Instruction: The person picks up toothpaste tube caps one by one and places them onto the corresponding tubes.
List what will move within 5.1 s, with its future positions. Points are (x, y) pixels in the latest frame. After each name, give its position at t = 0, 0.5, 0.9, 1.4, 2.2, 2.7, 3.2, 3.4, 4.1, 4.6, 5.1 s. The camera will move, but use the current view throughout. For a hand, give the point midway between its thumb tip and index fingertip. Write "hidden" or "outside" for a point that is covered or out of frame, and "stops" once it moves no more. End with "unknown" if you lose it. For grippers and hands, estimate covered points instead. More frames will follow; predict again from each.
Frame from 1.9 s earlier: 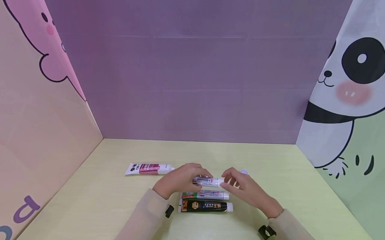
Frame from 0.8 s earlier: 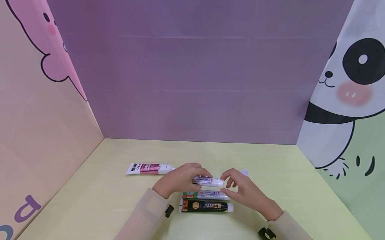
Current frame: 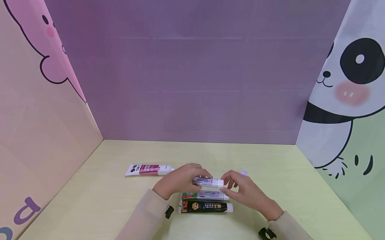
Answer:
left hand: (200, 181) (201, 182) (201, 181) (202, 182) (194, 180) (186, 180) (185, 179) (185, 178) (184, 177) (184, 178) (185, 181)

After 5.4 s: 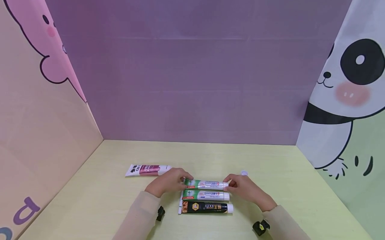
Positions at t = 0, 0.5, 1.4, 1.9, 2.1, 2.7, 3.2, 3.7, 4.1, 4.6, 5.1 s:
pink and white toothpaste tube: (149, 170) (149, 170) (149, 170) (149, 170) (149, 170) (150, 170) (151, 172) (156, 169) (160, 170) (169, 173) (176, 175)
left hand: (185, 182) (185, 182) (178, 175) (167, 167) (163, 167) (158, 170) (159, 169) (163, 164) (168, 165) (177, 167) (184, 171)
right hand: (218, 185) (218, 185) (222, 182) (225, 179) (227, 178) (230, 175) (232, 174) (234, 174) (235, 174) (235, 175) (237, 177)

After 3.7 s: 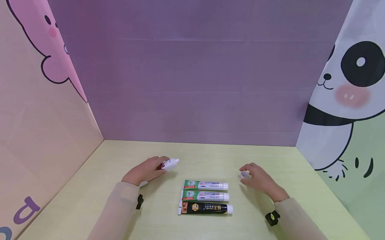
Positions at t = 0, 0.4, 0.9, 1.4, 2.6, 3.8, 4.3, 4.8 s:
pink and white toothpaste tube: (156, 170) (161, 171) (169, 174) (177, 176) (188, 180) (194, 182) stops
small white tube cap: (244, 175) (244, 175) (244, 176) (245, 178) (237, 180) (226, 182) stops
left hand: (163, 165) (168, 165) (177, 168) (184, 172) (195, 180) (202, 182) stops
right hand: (234, 175) (235, 175) (235, 176) (237, 178) (229, 179) (219, 182) (217, 183) (216, 182)

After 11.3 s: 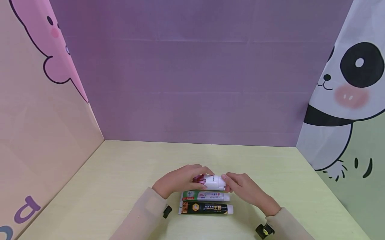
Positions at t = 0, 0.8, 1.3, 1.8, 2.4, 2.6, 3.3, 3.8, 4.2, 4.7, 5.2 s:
pink and white toothpaste tube: (196, 181) (196, 181) (195, 180) (196, 180) (195, 179) (195, 179) (195, 179) (198, 175) (202, 175) (204, 175) (205, 172)
small white tube cap: (223, 181) (222, 180) (222, 181) (222, 179) (221, 179) (221, 179) (221, 179) (225, 176) (229, 174) stops
left hand: (204, 181) (204, 181) (204, 180) (204, 180) (203, 180) (202, 180) (203, 180) (198, 176) (183, 175) (178, 175) (180, 171)
right hand: (218, 180) (214, 178) (215, 181) (215, 180) (214, 178) (214, 179) (212, 179) (216, 175) (220, 174) (223, 175) (223, 172)

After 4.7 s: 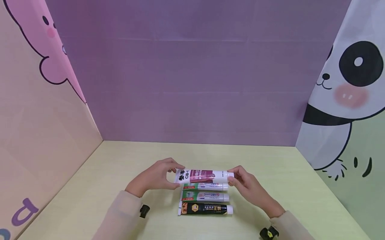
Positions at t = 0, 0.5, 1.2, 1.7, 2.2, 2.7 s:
left hand: (178, 176) (179, 172) (182, 169) (184, 171) stops

